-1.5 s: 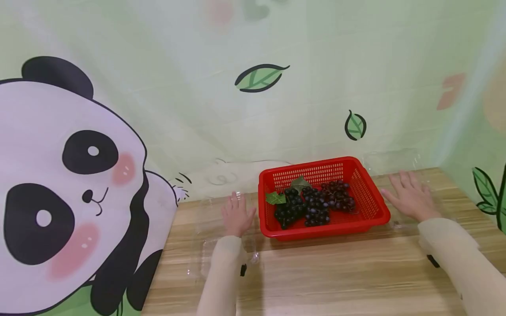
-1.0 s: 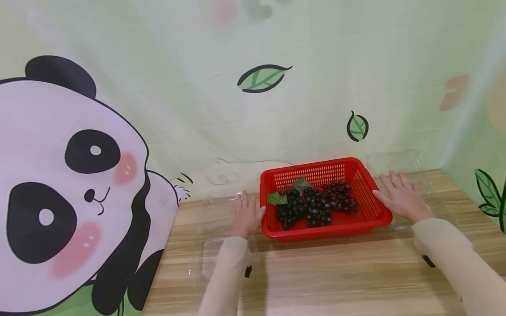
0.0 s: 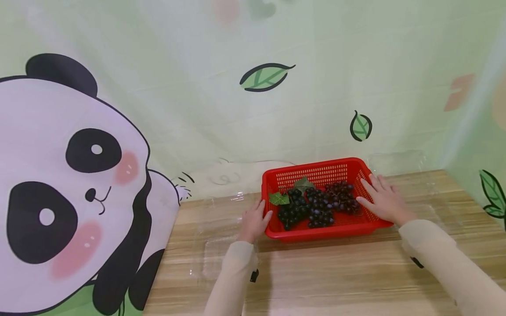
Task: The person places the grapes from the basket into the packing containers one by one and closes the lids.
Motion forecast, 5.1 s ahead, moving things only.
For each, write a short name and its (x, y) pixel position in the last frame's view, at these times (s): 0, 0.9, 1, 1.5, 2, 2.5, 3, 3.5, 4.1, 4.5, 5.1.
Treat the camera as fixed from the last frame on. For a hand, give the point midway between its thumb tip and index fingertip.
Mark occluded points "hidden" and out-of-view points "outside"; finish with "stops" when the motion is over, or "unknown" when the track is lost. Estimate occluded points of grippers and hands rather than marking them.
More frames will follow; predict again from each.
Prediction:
right hand: (348, 187) (337, 193) (336, 193) unknown

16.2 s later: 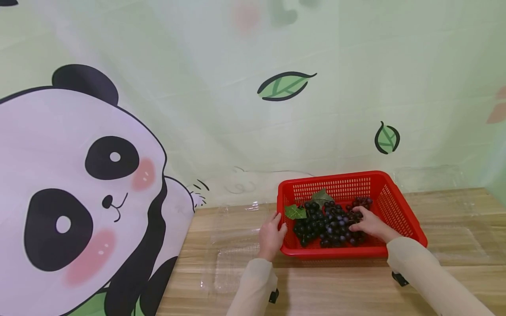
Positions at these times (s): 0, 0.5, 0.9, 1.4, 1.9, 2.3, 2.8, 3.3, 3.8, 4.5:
bunch of red grapes: (358, 218) (358, 218) (358, 218) (358, 218) (357, 218) (358, 218) (358, 218) (358, 216) (357, 213) (353, 207)
right hand: (340, 215) (341, 218) (342, 218) (342, 216) (340, 220) (339, 219) (339, 216) (341, 213) (341, 209) (337, 202)

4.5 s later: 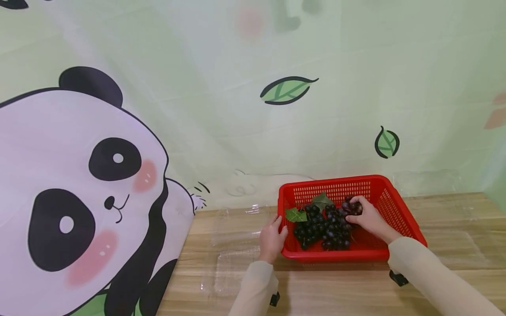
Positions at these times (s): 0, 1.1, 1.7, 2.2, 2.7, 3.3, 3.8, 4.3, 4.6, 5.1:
bunch of red grapes: (353, 210) (360, 197) (384, 188) (409, 189) (434, 196) (453, 210) (459, 223) (454, 228) (452, 229) (457, 228)
right hand: (338, 205) (345, 192) (367, 184) (392, 183) (413, 189) (431, 199) (437, 210) (433, 215) (432, 216) (436, 215)

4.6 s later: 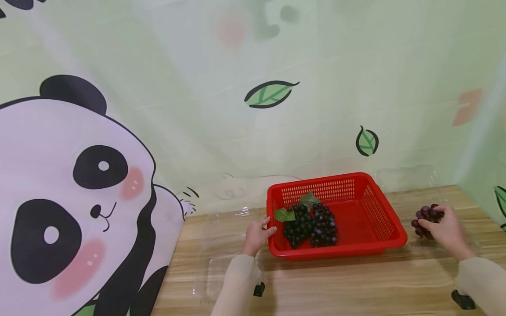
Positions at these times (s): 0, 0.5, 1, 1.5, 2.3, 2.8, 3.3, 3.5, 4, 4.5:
bunch of red grapes: (429, 220) (433, 219) (434, 221) (428, 223) (429, 228) stops
right hand: (410, 209) (414, 208) (416, 209) (407, 212) (403, 216) (401, 217) (402, 216) (404, 216) (408, 216) (419, 214)

